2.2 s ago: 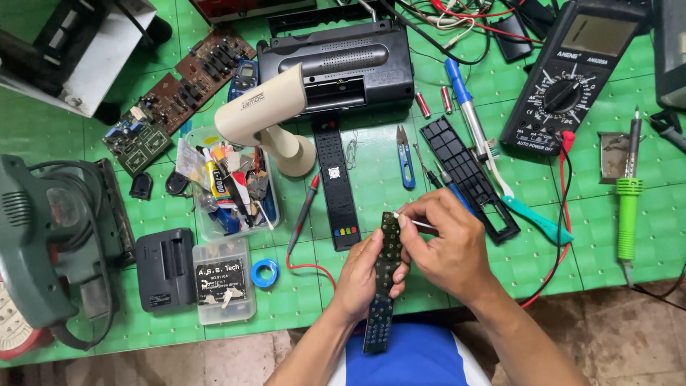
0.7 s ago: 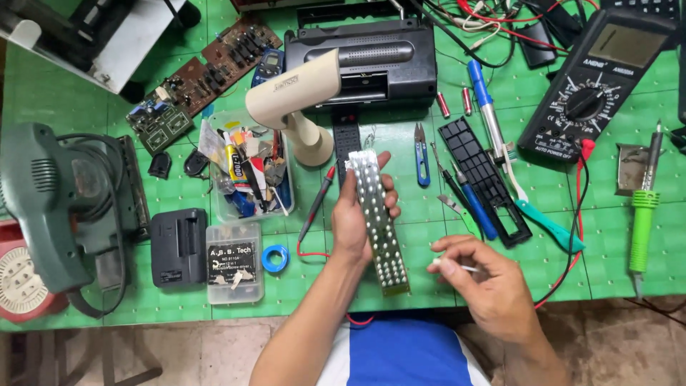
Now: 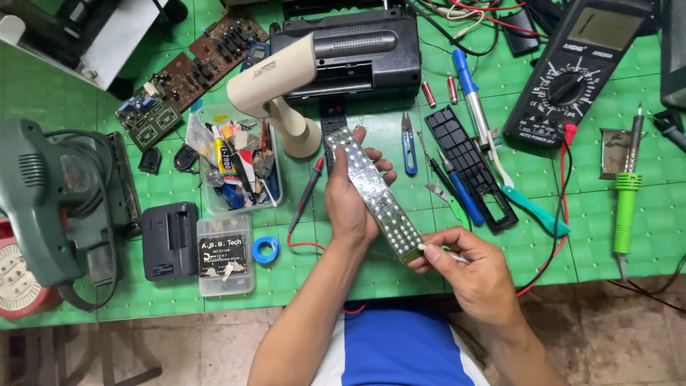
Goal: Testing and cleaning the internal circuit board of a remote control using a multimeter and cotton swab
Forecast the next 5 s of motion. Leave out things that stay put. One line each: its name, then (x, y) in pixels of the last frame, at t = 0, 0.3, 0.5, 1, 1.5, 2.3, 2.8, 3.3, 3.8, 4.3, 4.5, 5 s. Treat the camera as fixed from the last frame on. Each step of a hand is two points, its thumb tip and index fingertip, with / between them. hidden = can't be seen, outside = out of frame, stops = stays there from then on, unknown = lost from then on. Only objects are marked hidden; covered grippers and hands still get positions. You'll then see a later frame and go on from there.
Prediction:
long green remote control circuit board: (375, 195) (372, 199) (366, 209) (337, 211) (350, 212) (398, 274) (372, 249) (375, 255) (377, 251) (377, 243) (377, 246) (382, 250)
white cotton swab: (446, 253) (467, 228) (464, 222) (447, 213) (414, 227) (414, 227) (414, 227) hidden hidden hidden hidden hidden
left hand: (338, 150)/(363, 130) (348, 184)/(344, 171) (344, 202)/(336, 202) (316, 212)/(312, 197) (333, 222)/(332, 204) (351, 227)/(388, 210) (359, 211)/(390, 195) (363, 222)/(384, 208) (368, 223)/(394, 212) (374, 218)/(398, 202) (374, 221)/(398, 205) (379, 228)/(400, 207)
right hand: (427, 249)/(427, 247) (454, 218)/(451, 214) (452, 212)/(448, 207) (438, 207)/(436, 204) (436, 206)/(434, 187) (406, 191)/(400, 195) (395, 183)/(391, 175) (389, 205)/(389, 192) (397, 205)/(400, 191) (399, 201)/(402, 190) (399, 203)/(402, 192) (403, 207)/(406, 198)

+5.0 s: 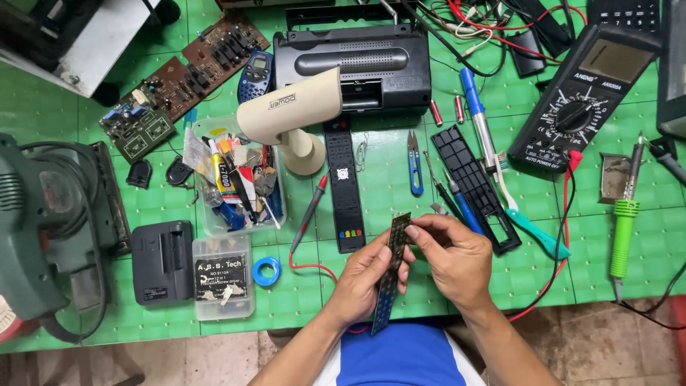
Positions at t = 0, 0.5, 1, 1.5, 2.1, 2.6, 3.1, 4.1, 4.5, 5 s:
left hand: (389, 251)/(408, 228) (387, 247)/(405, 225) (381, 239)/(403, 230) (385, 246)/(406, 227) (387, 238)/(411, 226) (379, 236)/(406, 231) (383, 241)/(406, 231) (382, 241)/(407, 234) (384, 244)/(409, 233) (388, 246)/(409, 226)

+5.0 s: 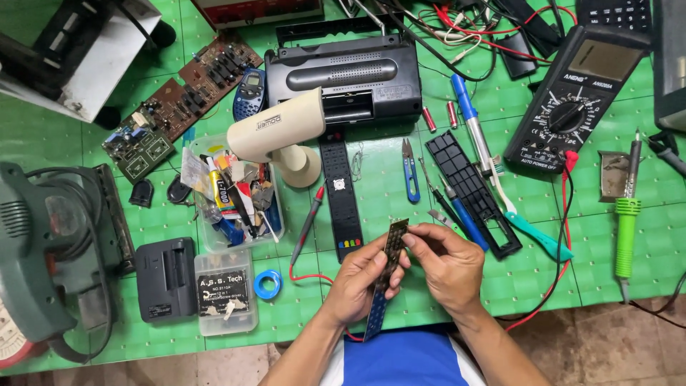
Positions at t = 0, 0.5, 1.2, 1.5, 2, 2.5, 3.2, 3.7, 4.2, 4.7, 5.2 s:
left hand: (385, 255)/(407, 234) (385, 256)/(405, 232) (385, 253)/(407, 233) (384, 254)/(406, 232) (389, 259)/(407, 230) (397, 265)/(411, 233) (395, 264)/(410, 232) (386, 258)/(404, 229) (390, 263)/(409, 234) stops
right hand: (408, 236)/(412, 227) (408, 235)/(411, 225) (406, 237)/(413, 228) (411, 235)/(416, 225) (415, 234)/(416, 226) (420, 235)/(422, 229) (420, 231)/(424, 226) (414, 234)/(422, 224) (416, 234)/(420, 226) (421, 232)/(424, 234) (420, 232)/(425, 238)

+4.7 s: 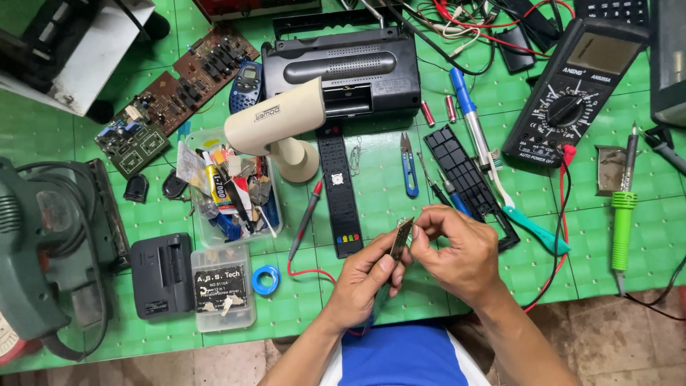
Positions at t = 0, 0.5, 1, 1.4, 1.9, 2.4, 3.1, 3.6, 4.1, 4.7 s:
left hand: (392, 259)/(408, 227) (392, 259)/(407, 229) (387, 256)/(408, 232) (382, 243)/(404, 244) (382, 249)/(407, 232) (381, 247)/(404, 228) (383, 251)/(404, 226) (386, 252)/(411, 231) (386, 251)/(413, 245) (382, 248)/(409, 251)
right hand: (420, 226)/(424, 229) (419, 227)/(424, 233) (418, 229)/(421, 236) (421, 235)/(426, 235) (408, 226)/(412, 215) (404, 229)/(406, 223) (409, 222)/(411, 220) (413, 225)/(415, 222) (412, 234)/(415, 233) (413, 232)/(418, 224)

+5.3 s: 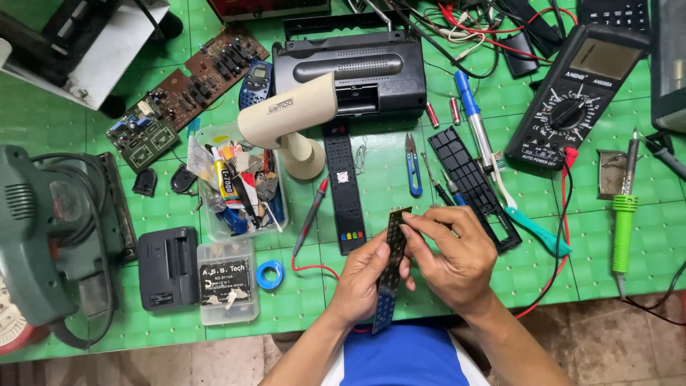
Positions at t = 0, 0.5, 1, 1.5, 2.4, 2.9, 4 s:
left hand: (386, 247)/(411, 226) (390, 250)/(416, 245) (387, 249)/(413, 234) (389, 249)/(414, 238) (388, 250)/(412, 250) (387, 248)/(410, 252) (388, 253)/(411, 260)
right hand: (407, 224)/(408, 215) (414, 226)/(416, 221) (408, 225)/(411, 220) (409, 225)/(413, 222) (409, 237)/(412, 227) (408, 241)/(409, 232) (413, 255)/(404, 244)

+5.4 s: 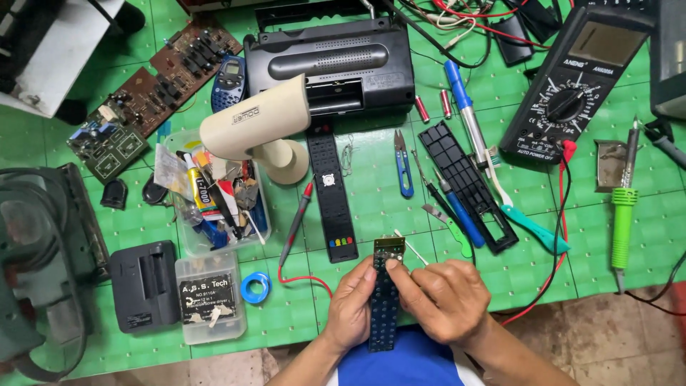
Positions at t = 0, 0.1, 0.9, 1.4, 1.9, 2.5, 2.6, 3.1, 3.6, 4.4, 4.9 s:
left hand: (373, 270)/(397, 262) (372, 270)/(396, 260) (374, 268)/(397, 258) (374, 266)/(397, 253) (355, 248)/(394, 239) (368, 219)/(395, 211) stops
right hand: (398, 292)/(390, 264) (400, 290)/(391, 264) (397, 274)/(393, 263) (394, 263)/(395, 252) (386, 246)/(390, 238) (383, 245)/(387, 238) (382, 245)/(387, 238) (379, 252)/(385, 246) (380, 263)/(388, 255) (382, 273)/(390, 266) (384, 278)/(390, 270)

